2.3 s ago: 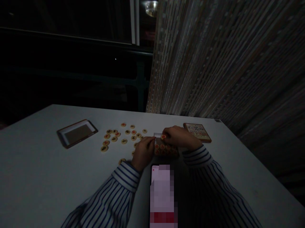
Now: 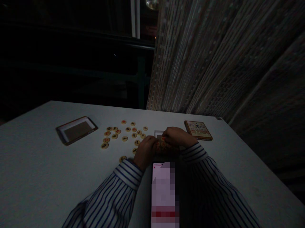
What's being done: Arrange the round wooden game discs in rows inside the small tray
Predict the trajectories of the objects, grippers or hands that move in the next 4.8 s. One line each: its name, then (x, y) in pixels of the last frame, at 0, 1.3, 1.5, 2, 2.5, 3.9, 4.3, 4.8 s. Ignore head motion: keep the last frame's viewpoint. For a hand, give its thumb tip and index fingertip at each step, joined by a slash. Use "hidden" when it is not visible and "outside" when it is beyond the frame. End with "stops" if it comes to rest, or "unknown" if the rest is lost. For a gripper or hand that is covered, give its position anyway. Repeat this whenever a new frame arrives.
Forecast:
right hand: (166, 139)/(164, 138) (168, 135)/(165, 133) (170, 133)/(168, 131) (181, 143)/(179, 140) (179, 147)/(176, 143) stops

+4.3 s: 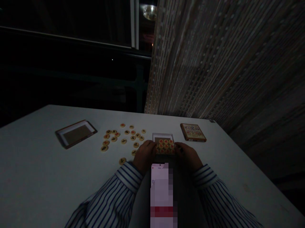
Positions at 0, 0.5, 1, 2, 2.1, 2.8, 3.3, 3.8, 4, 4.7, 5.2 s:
left hand: (155, 147)/(158, 146) (156, 147)/(158, 147) (152, 142)/(154, 140) (128, 135)/(128, 135) (131, 138)/(131, 138) (127, 137)/(127, 137) (125, 135)/(125, 135) (128, 128)/(131, 125) (134, 118)/(135, 116) (133, 130)/(135, 128) (132, 132)/(136, 132)
right hand: (177, 148)/(174, 144) (177, 148)/(174, 145) (176, 148)/(174, 145) (175, 151)/(172, 147) (175, 151)/(172, 147) (176, 151)/(173, 150) (176, 150)/(174, 149) (177, 139)/(175, 139) (174, 131)/(171, 131) (157, 122)/(155, 122) (159, 123)/(157, 122)

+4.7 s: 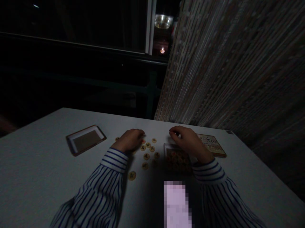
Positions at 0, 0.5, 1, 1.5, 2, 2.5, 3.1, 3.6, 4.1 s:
round wooden disc with red character: hidden hidden hidden (149, 138) (160, 137) (170, 138) (171, 136) stops
left hand: (143, 139)/(145, 137) (142, 141)/(146, 141) (144, 141)/(146, 141) (150, 137)/(151, 135) (162, 138)/(164, 134) (171, 141)/(172, 135) (172, 140)/(171, 134) (173, 136)/(170, 133) (171, 135)/(169, 131)
right hand: (172, 133)/(169, 132) (173, 135)/(170, 133) (173, 136)/(170, 133) (173, 136)/(171, 133) (175, 135)/(173, 136) stops

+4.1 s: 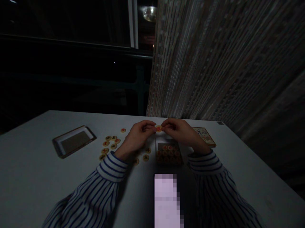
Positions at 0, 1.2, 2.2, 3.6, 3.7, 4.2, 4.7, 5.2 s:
round wooden disc with red character: (159, 129) (159, 128) (157, 129) (159, 142) (159, 143) (158, 145) stops
left hand: (158, 128)/(156, 125) (159, 130)/(156, 125) (157, 128)/(157, 127) (150, 132)/(150, 126) stops
right hand: (164, 129)/(161, 128) (164, 127)/(159, 124) (161, 131)/(156, 128) (161, 144)/(161, 144) (161, 144)/(161, 145) (161, 146)/(161, 146) stops

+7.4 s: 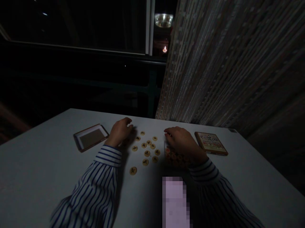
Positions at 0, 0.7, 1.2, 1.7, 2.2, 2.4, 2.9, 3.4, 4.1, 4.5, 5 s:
round wooden disc with red character: hidden hidden hidden (134, 129) (136, 126) (138, 123) (140, 119) (150, 120) (160, 127) (162, 130) (165, 134)
left hand: (133, 125)/(132, 121) (135, 130)/(133, 125) (136, 131)/(134, 127) (136, 130)/(134, 127) (137, 126)/(136, 122) (139, 124)/(138, 119) (142, 119)/(141, 114) (152, 122)/(151, 116) (162, 130)/(163, 123) (166, 132)/(166, 127) (169, 137)/(168, 133)
right hand: (167, 134)/(165, 132) (159, 136)/(157, 134) (159, 136)/(158, 134) (160, 136)/(158, 133) (161, 136)/(158, 132) (162, 134)/(160, 131) (163, 134)/(161, 130) (167, 132)/(164, 128) (174, 131)/(171, 128) stops

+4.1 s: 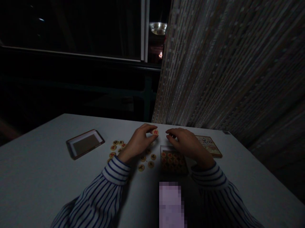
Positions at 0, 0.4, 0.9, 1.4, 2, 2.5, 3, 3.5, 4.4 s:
round wooden disc with red character: (155, 132) (157, 135) (160, 139) (161, 141) (163, 142) (163, 141) (163, 142) (166, 146) (164, 149)
left hand: (157, 135)/(158, 128) (160, 137)/(161, 132) (164, 142)/(163, 137) (165, 142)/(164, 140) (165, 141)/(166, 141) (164, 140)/(165, 140) (162, 140)/(161, 139) (159, 143)/(161, 140) (157, 147)/(159, 147)
right hand: (169, 136)/(166, 133) (170, 136)/(166, 133) (171, 137)/(167, 133) (170, 138)/(167, 135) (167, 142)/(163, 140) (166, 144)/(163, 139) (166, 145)/(163, 141) (167, 147)/(166, 144) (166, 149)/(167, 149)

